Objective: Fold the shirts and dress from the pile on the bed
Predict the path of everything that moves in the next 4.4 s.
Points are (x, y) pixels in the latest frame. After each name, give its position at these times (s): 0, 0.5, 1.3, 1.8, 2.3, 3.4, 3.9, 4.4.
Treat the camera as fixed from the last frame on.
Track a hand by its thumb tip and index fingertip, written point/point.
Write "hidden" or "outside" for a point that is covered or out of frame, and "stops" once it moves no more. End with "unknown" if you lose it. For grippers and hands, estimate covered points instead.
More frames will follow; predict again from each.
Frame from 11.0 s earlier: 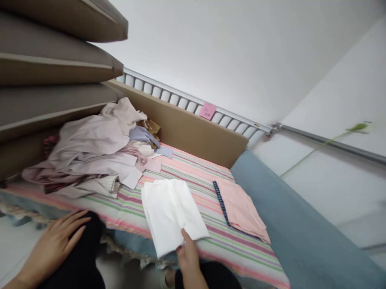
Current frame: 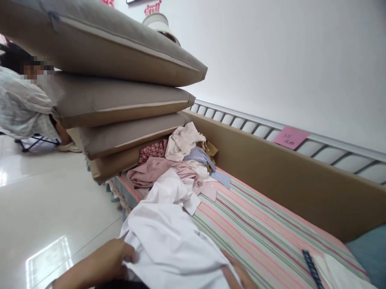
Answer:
white collared button-up shirt: (172, 241) (200, 244) (172, 230) (179, 232) (222, 212) (321, 227) outside (235, 222)
left hand: (125, 279)/(131, 270) (167, 219)/(167, 219) (153, 212)/(149, 215) (161, 205)/(158, 211) (174, 152)/(171, 155) (224, 54)/(210, 64) outside/(261, 18) (179, 196)/(176, 200)
right hand: (215, 262)/(211, 252) (259, 265)/(241, 257) (217, 241)/(216, 239) (223, 234)/(221, 239) (318, 216)/(314, 219) unknown

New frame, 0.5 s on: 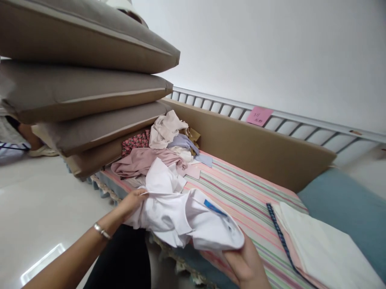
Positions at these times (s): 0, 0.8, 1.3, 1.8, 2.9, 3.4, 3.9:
white collared button-up shirt: (181, 210) (160, 207) (165, 207) (195, 180) (254, 171) (301, 83) (211, 189)
left hand: (152, 196)/(152, 197) (139, 194)/(136, 198) (146, 187)/(144, 193) (151, 137)/(149, 140) (170, 33)/(164, 44) outside (163, 177)/(161, 181)
right hand: (226, 215)/(214, 213) (200, 209)/(200, 208) (202, 201)/(202, 206) (262, 168)/(261, 172) unknown

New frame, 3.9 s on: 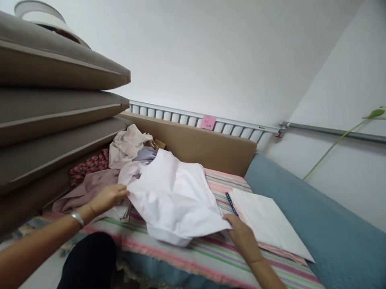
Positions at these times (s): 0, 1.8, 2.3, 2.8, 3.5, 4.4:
white collared button-up shirt: (175, 199) (178, 223) (180, 228) (180, 224) (177, 221) (175, 223)
left hand: (126, 202)/(125, 207) (136, 188)/(137, 187) (120, 188)/(118, 184) (154, 230)/(157, 218) unknown
right hand: (233, 229)/(222, 219) (220, 212)/(223, 212) unknown

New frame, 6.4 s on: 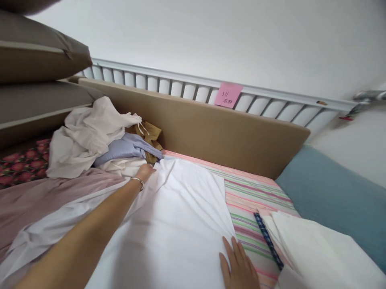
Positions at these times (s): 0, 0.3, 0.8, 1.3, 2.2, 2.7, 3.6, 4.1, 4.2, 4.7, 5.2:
white collared button-up shirt: (166, 233) (164, 223) (164, 233) (174, 236) (168, 219) (171, 220) (172, 220) (171, 227) (168, 231) (165, 286) outside
left hand: (157, 167)/(154, 167) (142, 153)/(144, 153) (157, 168)/(159, 158) (158, 198)/(160, 189) (159, 200)/(163, 190) (165, 201)/(168, 191) (163, 170)/(162, 163) (163, 171)/(161, 163) (162, 174)/(161, 166) outside/(119, 263) outside
right hand: (222, 257)/(225, 239) (223, 259)/(224, 240) (221, 256)/(224, 239) (229, 219)/(229, 214) (188, 197)/(188, 187) (191, 197)/(192, 188) (172, 184)/(170, 177) (191, 180)/(193, 174) (192, 195)/(194, 186) outside outside

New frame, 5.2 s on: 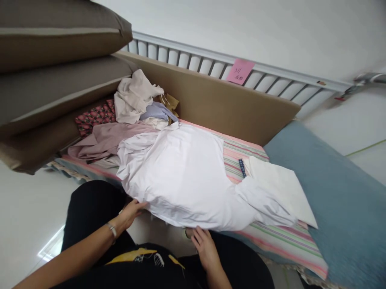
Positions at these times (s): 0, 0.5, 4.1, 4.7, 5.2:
white collared button-up shirt: (184, 177) (183, 181) hidden (173, 169) (167, 166)
right hand: (198, 227)/(198, 226) (196, 228)/(192, 222) unknown

